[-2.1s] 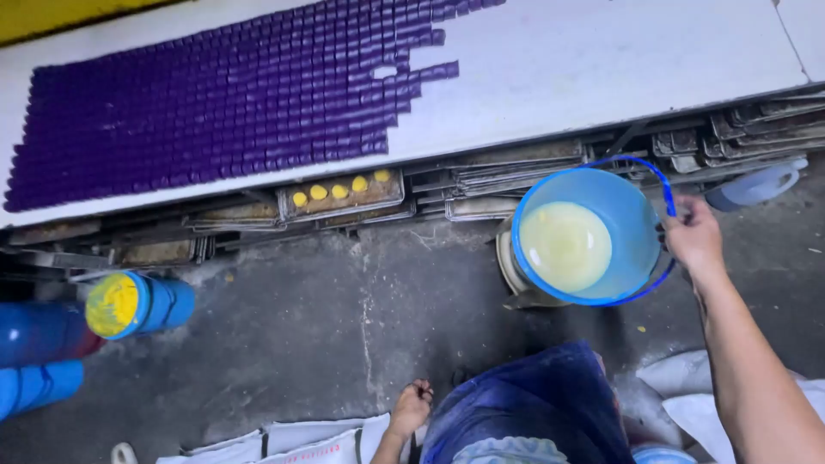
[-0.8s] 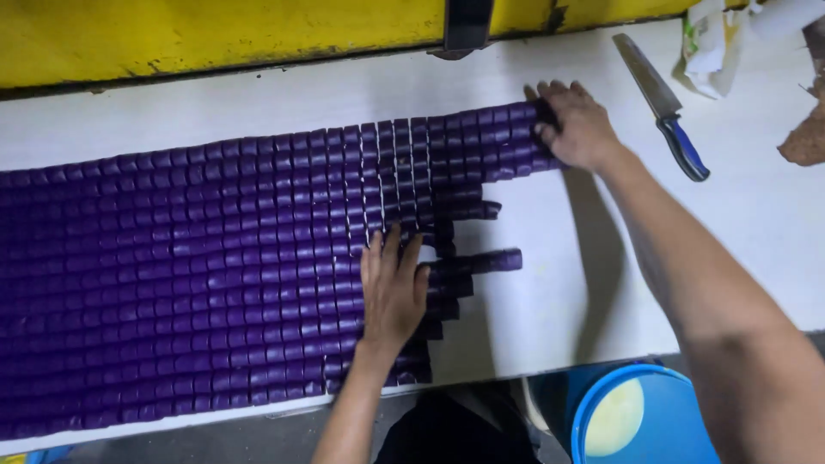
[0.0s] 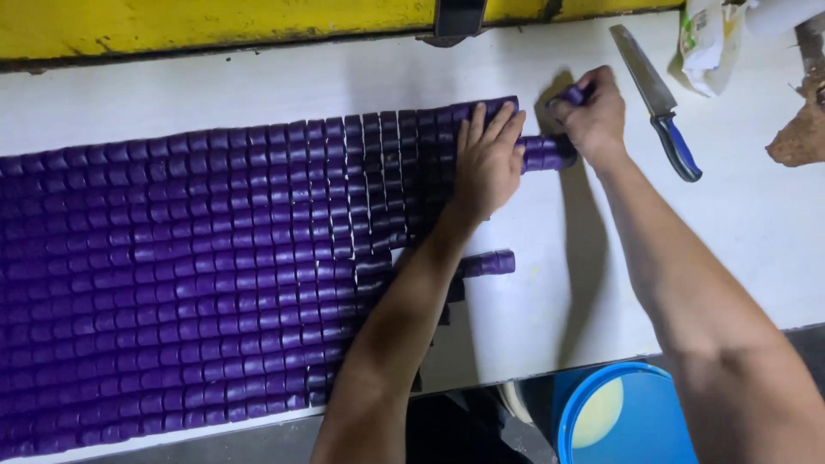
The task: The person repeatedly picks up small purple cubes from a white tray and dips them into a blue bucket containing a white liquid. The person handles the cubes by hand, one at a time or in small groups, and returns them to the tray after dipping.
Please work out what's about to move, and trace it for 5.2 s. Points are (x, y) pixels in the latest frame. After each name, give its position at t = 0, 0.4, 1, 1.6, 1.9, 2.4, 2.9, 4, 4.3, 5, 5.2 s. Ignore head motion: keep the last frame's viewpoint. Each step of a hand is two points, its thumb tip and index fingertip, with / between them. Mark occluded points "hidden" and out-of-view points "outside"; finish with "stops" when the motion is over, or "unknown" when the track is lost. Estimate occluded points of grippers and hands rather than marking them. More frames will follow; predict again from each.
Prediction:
bunch of purple cubes: (574, 95) (512, 172) (461, 197) (449, 160) (455, 173) (446, 200) (677, 419) hidden hidden hidden hidden
bunch of purple cubes: (490, 263) (490, 263) (490, 263) (490, 263) (490, 263) (490, 263) (490, 263) (457, 254) (453, 269) (402, 284) (385, 305)
left hand: (520, 147)/(523, 113) (520, 146)/(512, 139) (443, 170)/(452, 158) (423, 133)/(436, 125) (408, 155)/(421, 132) (422, 178)/(444, 165) (772, 421)/(730, 367) (448, 272)/(447, 262) (447, 263)/(457, 247) (399, 273)/(410, 257) (394, 299)/(392, 279)
right hand: (556, 106)/(580, 88) (533, 172)/(529, 132) (470, 118)/(476, 88) (481, 130)/(488, 110) (464, 128)/(466, 104) (497, 173)/(518, 156) (729, 447)/(730, 382) (472, 276)/(459, 251) (468, 254)/(469, 231) (429, 131)/(431, 94) (404, 118)/(409, 93)

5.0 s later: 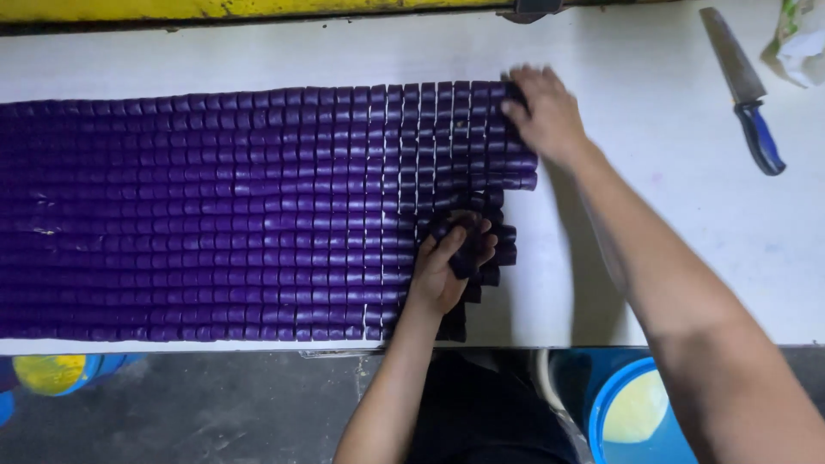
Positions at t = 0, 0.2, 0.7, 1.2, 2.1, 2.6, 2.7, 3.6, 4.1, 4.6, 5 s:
bunch of purple cubes: (460, 245) (442, 260) (464, 201) (458, 212) (431, 217) (428, 269) (434, 271) (652, 430) hidden hidden hidden
left hand: (461, 231)/(472, 219) (454, 252)/(454, 235) (466, 182)/(465, 161) (404, 189)/(449, 170) (385, 203)/(419, 173) (383, 246)/(427, 223) (386, 248)/(431, 227) (732, 445)/(686, 434) outside/(677, 444) (475, 259)/(477, 240) (464, 255)/(463, 227)
right hand: (502, 106)/(508, 71) (479, 93)/(485, 70) (508, 109)/(513, 93) (482, 145)/(491, 115) (495, 140)/(497, 115) (480, 230)/(491, 190) (478, 233)/(489, 192) (663, 429)/(662, 429) (692, 431)/(710, 423) (484, 248)/(487, 215) (469, 269)/(477, 242)

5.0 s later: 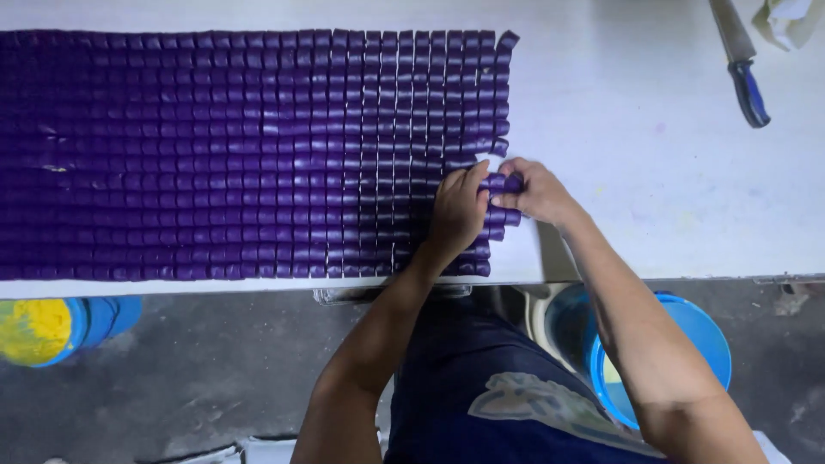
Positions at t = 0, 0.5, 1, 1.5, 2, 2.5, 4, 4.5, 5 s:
bunch of purple cubes: (504, 183) (511, 177) (461, 231) (441, 221) (445, 172) (424, 170) (430, 154) (742, 270) (655, 366)
left hand: (486, 192)/(487, 163) (482, 172)/(471, 153) (458, 204)/(464, 190) (436, 195)/(450, 188) (435, 156)/(450, 142) (421, 163)/(433, 149) (383, 127)/(430, 116) (682, 244)/(672, 239) (664, 358)/(659, 334)
right hand: (489, 206)/(496, 181) (502, 184)/(515, 170) (499, 242)/(507, 212) (493, 251)/(490, 218) (493, 108)/(508, 78) (454, 48)/(458, 33) (486, 84)/(498, 65) (667, 263)/(698, 251) (639, 350)/(641, 350)

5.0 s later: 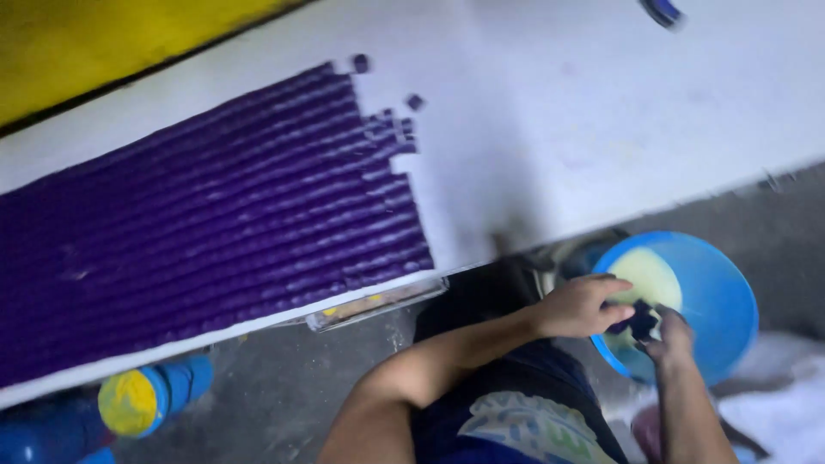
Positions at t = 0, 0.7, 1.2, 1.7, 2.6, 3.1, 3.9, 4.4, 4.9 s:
bunch of purple cubes: (637, 320) (491, 310) hidden hidden hidden hidden hidden hidden hidden
bunch of purple cubes: (407, 122) (416, 94) (383, 127) (389, 132) (360, 206) (355, 223) (556, 204) (610, 320) hidden
left hand: (630, 310)/(630, 284) (329, 163)/(333, 149) (343, 155)/(347, 147) (324, 181)/(323, 154) (328, 183)/(359, 173) (323, 202)/(353, 189) (536, 204)/(524, 177) (582, 304)/(578, 277) (335, 219)/(340, 207)
right hand: (654, 304)/(659, 304) (411, 101)/(409, 84) (366, 150)/(373, 108) (361, 144)/(378, 121) (381, 180)/(393, 162) (398, 216)/(398, 187) (538, 214)/(585, 175) (635, 306)/(636, 304) (401, 204)/(405, 190)

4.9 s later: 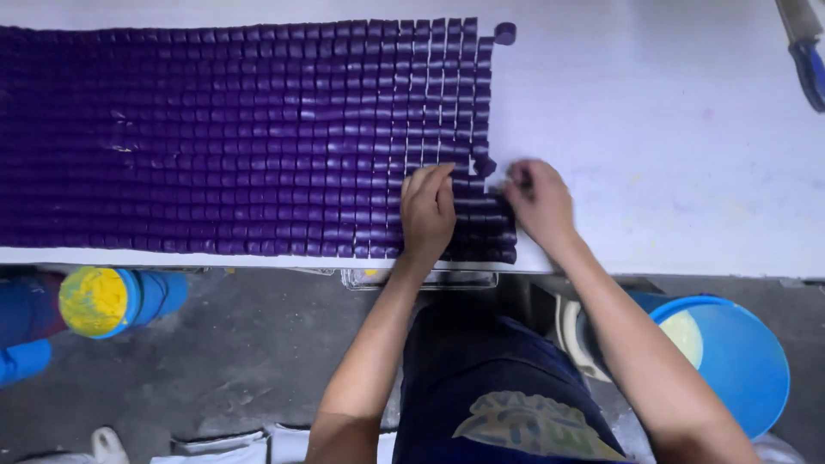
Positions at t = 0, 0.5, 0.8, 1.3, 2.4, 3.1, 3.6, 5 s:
bunch of purple cubes: (520, 179) (437, 189) (409, 188) (398, 158) (416, 139) (424, 136) (577, 150) hidden
left hand: (447, 179)/(455, 168) (436, 158)/(446, 162) (411, 161)/(419, 149) (394, 123)/(406, 115) (370, 126)/(410, 104) (391, 117)/(419, 101) (557, 128)/(571, 113) (461, 224)/(462, 196)
right hand: (505, 187)/(514, 175) (488, 83)/(492, 78) (506, 14)/(509, 7) (426, 50)/(433, 32) (429, 86)/(432, 58) (450, 133)/(445, 85) (564, 147)/(593, 117) (475, 198)/(482, 171)

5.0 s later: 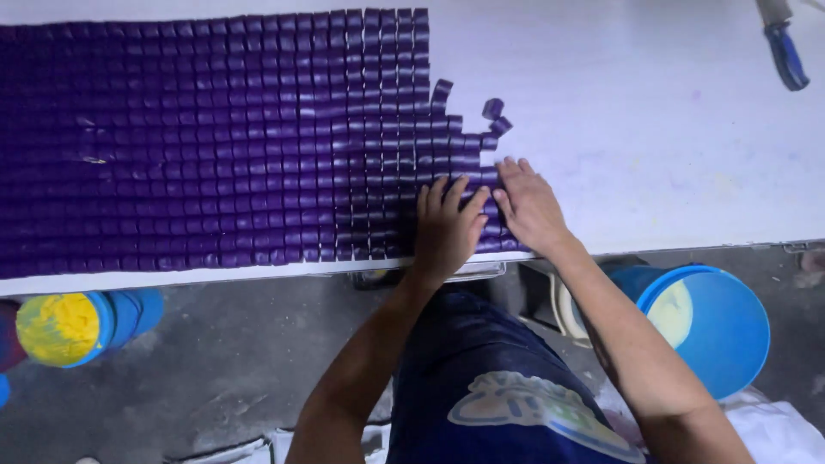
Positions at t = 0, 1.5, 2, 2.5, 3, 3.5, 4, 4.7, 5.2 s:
bunch of purple cubes: (494, 193) (449, 218) (465, 188) (415, 183) (406, 175) (417, 182) (729, 249) (664, 342) hidden
left hand: (484, 218)/(486, 190) (455, 202)/(449, 189) (436, 161)/(458, 153) (381, 168)/(424, 146) (365, 166)/(402, 140) (384, 166)/(415, 147) (716, 271)/(708, 232) (508, 225)/(509, 212) (445, 193)/(442, 172)
right hand: (495, 191)/(498, 163) (487, 256)/(499, 211) (491, 166)/(499, 139) (507, 115)/(521, 100) (449, 147)/(451, 113) (471, 143)/(483, 125) (686, 247)/(731, 229) (682, 248)/(690, 235) (460, 204)/(461, 171)

